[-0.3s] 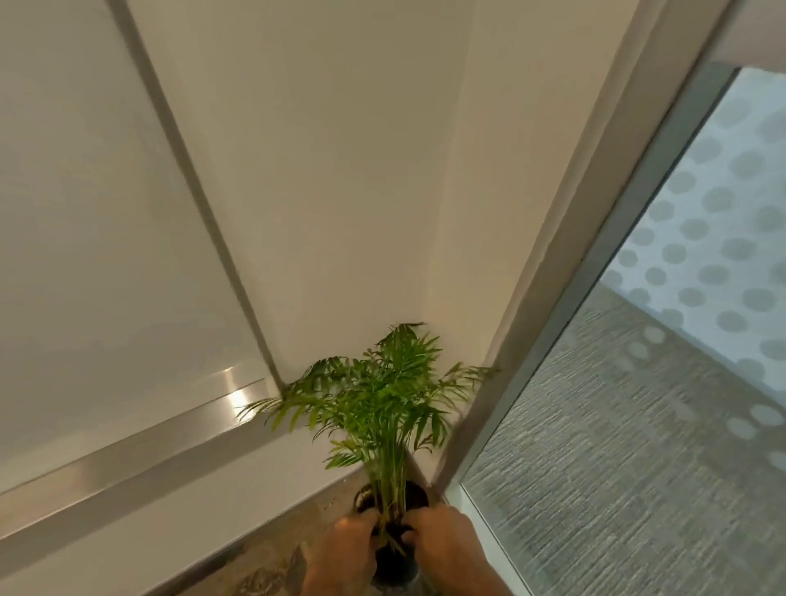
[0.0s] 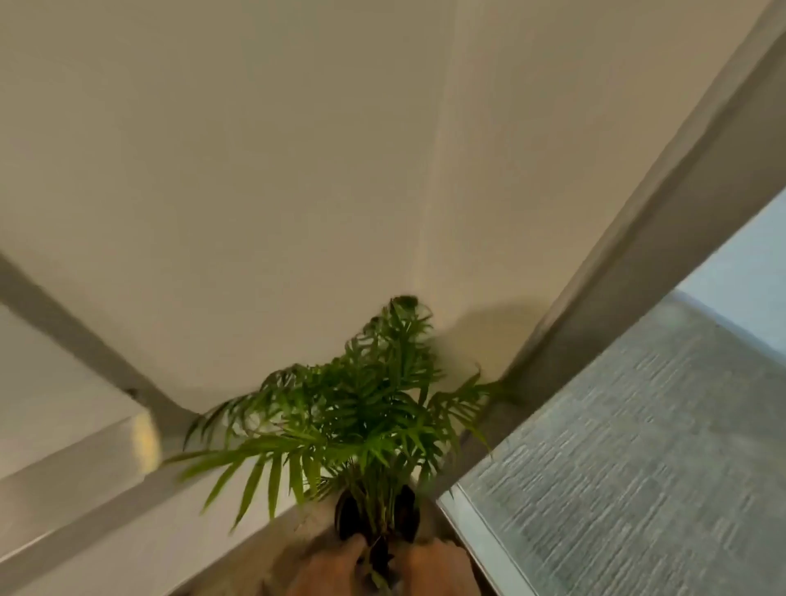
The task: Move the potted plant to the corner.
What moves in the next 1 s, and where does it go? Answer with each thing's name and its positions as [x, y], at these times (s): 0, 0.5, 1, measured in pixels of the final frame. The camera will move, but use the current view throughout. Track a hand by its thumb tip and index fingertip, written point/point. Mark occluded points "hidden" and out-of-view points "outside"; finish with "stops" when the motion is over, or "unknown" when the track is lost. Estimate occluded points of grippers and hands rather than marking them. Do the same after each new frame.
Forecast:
right hand: [403, 580]/[397, 557] [393, 525]/[387, 515] [391, 513]/[390, 509]

